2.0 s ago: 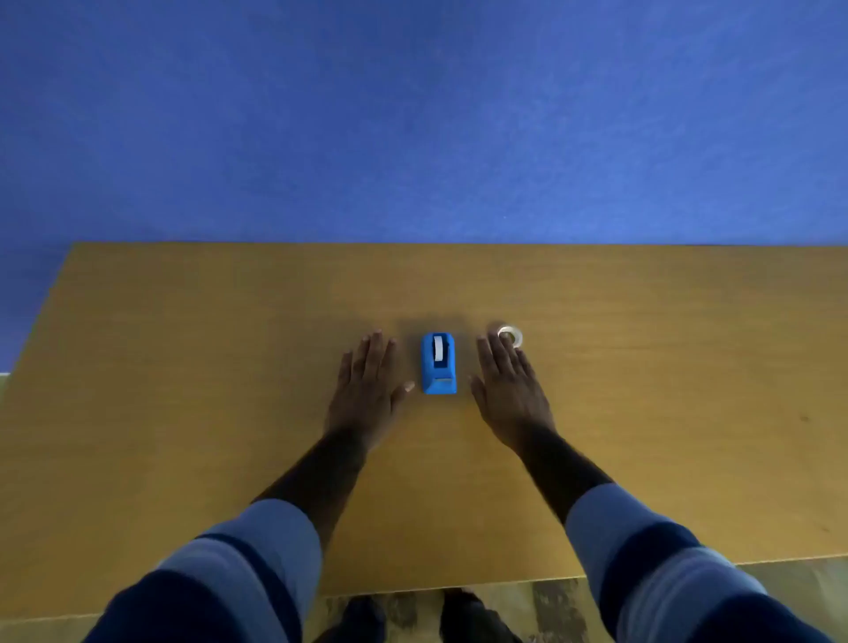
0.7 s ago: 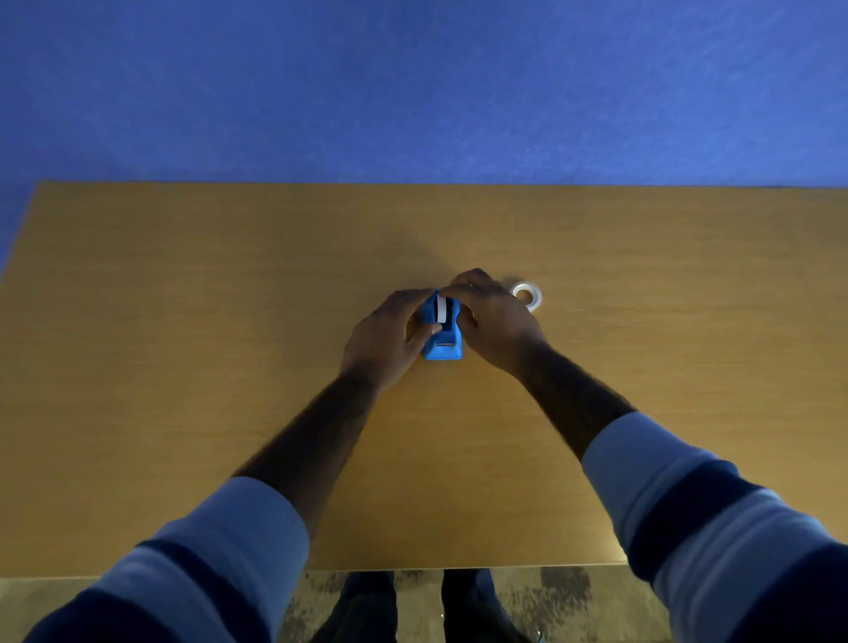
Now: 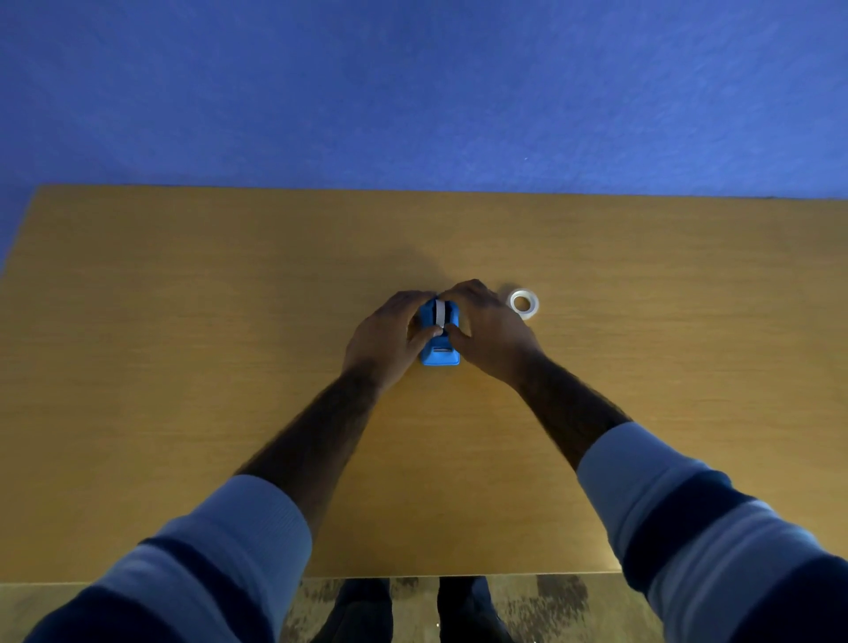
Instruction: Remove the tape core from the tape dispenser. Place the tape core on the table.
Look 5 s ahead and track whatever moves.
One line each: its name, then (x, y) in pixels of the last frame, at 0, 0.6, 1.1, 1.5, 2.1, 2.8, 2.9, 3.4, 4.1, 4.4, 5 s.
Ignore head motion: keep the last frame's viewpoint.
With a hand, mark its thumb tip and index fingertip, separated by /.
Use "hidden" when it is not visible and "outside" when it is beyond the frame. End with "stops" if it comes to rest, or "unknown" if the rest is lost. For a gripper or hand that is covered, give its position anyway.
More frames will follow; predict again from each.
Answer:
white empty tape core: (440, 314) (439, 309) (440, 308) (438, 299) (438, 276) (439, 259) (440, 257) (431, 242) (432, 248) stops
small black tape spindle: (448, 314) (447, 310) (448, 308) (447, 300) (434, 278) (446, 261) (447, 258) (465, 260) (449, 267) (439, 280) (437, 295)
left hand: (436, 328)/(430, 292) (432, 324)/(428, 290) (432, 324)/(435, 280) (436, 319)/(435, 274) (436, 292)/(440, 258) (444, 279)/(443, 244) (442, 272)/(441, 239) (434, 256)/(436, 224) (439, 247)/(441, 248) (428, 280)/(435, 282) (428, 302)/(432, 294)
right hand: (451, 328)/(442, 299) (443, 330)/(439, 302) (444, 329)/(441, 297) (444, 317)/(441, 290) (455, 282)/(443, 270) (447, 272)/(444, 260) (453, 268)/(448, 256) (472, 266)/(468, 253) (457, 275)/(452, 262) (446, 294)/(442, 276) (443, 304)/(443, 286)

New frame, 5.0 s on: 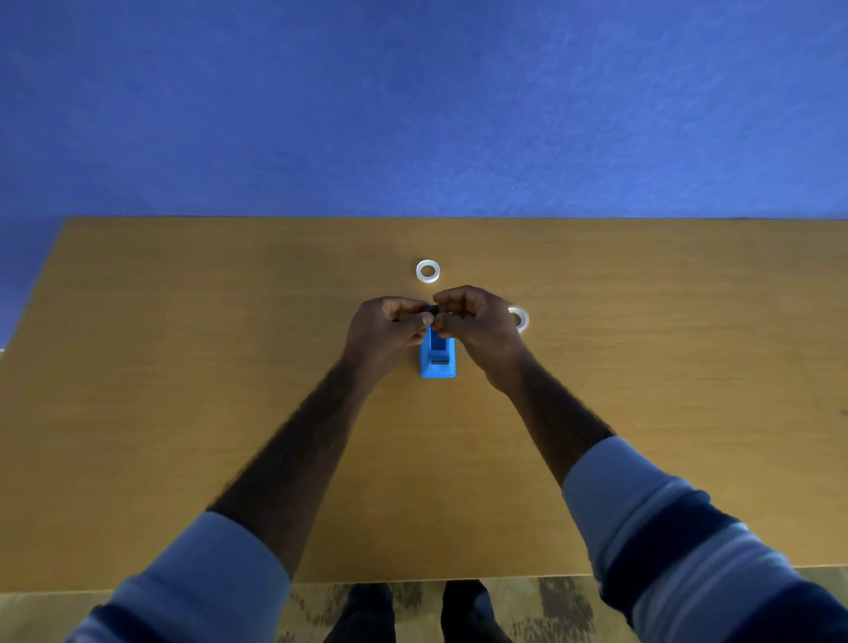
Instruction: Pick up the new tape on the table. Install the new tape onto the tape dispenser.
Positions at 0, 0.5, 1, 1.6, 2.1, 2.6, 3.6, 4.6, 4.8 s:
roll of clear tape: (517, 320) (511, 316) (490, 296) (443, 303) (441, 305) (439, 309) (441, 321) (440, 329) (439, 330)
left hand: (425, 318)/(429, 311) (422, 317)/(424, 310) (420, 313)/(419, 304) (427, 310)/(430, 300) (428, 311)/(437, 299) (428, 316)/(435, 308) (428, 328)/(430, 315) (421, 334)/(425, 312) (417, 336)/(423, 314)
right hand: (438, 320)/(438, 304) (501, 329)/(510, 306) (481, 303)/(488, 279) (444, 316)/(441, 288) (441, 316)/(439, 290) (437, 323)/(435, 298) (443, 339)/(436, 308) (443, 344)/(435, 317) (442, 345)/(434, 317)

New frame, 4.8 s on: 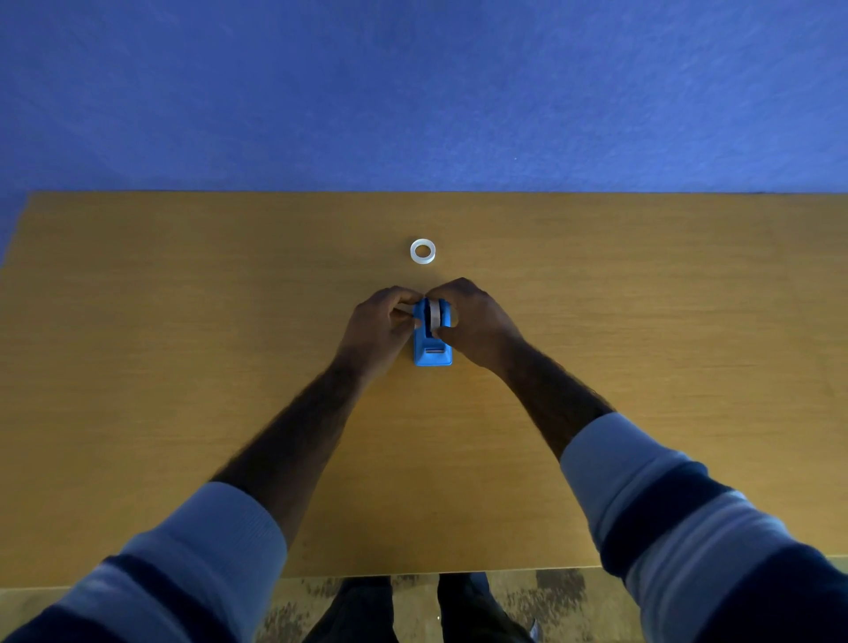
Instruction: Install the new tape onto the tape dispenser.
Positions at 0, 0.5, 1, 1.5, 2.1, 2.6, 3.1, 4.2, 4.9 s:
left hand: (411, 322)/(417, 299) (419, 322)/(422, 298) (436, 331)/(434, 297) (433, 331)/(432, 300) (438, 322)/(435, 295) (436, 334)/(433, 296) stops
right hand: (438, 331)/(430, 302) (439, 333)/(429, 295) (442, 325)/(436, 302) (435, 308)/(437, 303) (437, 302)/(435, 299) (440, 303)/(441, 301) (438, 317)/(438, 304) (436, 300)/(435, 299) (437, 305)/(435, 300)

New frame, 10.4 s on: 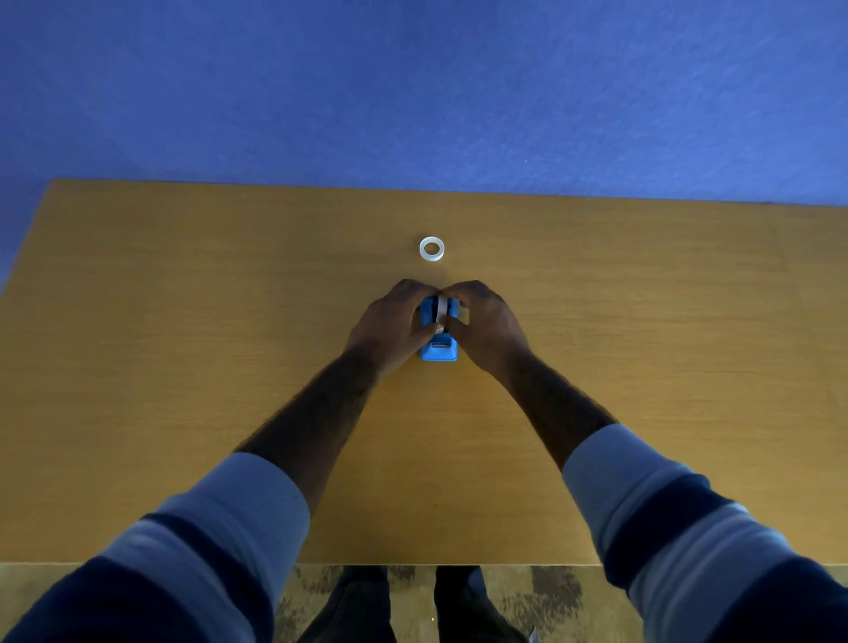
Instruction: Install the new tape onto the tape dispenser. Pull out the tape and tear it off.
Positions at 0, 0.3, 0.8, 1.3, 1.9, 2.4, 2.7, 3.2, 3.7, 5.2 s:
left hand: (436, 330)/(436, 299) (438, 326)/(436, 298) (435, 328)/(438, 295) (437, 327)/(435, 296) (437, 328)/(435, 299) (438, 328)/(436, 296) (439, 328)/(437, 298) (438, 328)/(437, 297) (438, 326)/(436, 295) (442, 366)/(439, 284)
right hand: (446, 321)/(441, 300) (445, 314)/(441, 297) (443, 301)/(440, 294) (447, 295)/(442, 295) (444, 296)/(442, 295) (450, 300)/(443, 298) (449, 299)/(447, 300) (452, 304)/(448, 303) (448, 303)/(449, 304) (449, 328)/(444, 307)

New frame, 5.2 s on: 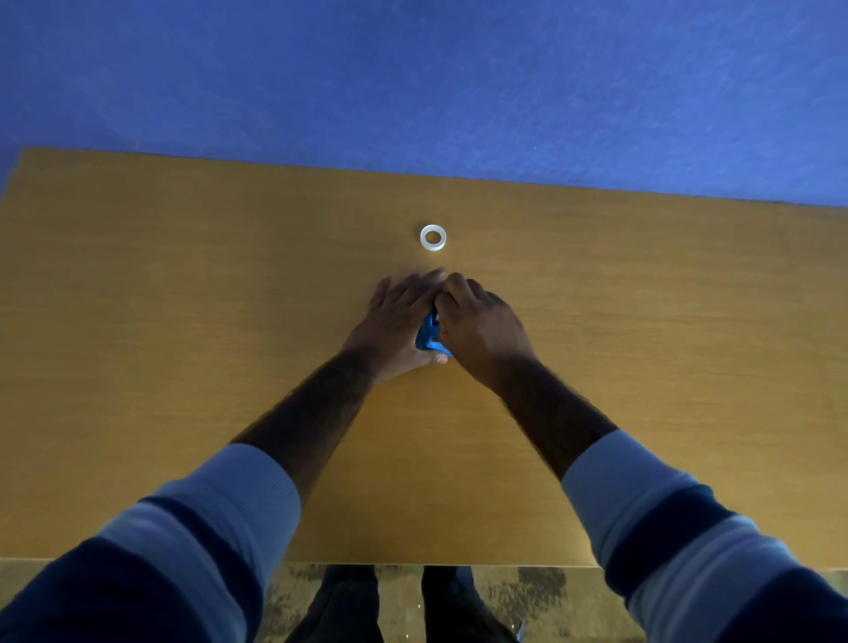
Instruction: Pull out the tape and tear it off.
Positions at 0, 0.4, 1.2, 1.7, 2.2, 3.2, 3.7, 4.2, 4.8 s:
right hand: (449, 323)/(446, 300) (481, 315)/(472, 322) (440, 318)/(436, 320) (439, 328)/(437, 328) (439, 337)/(432, 341) (436, 345)/(432, 348) (440, 346)/(433, 353) (444, 346)/(437, 361) (440, 352)/(437, 363)

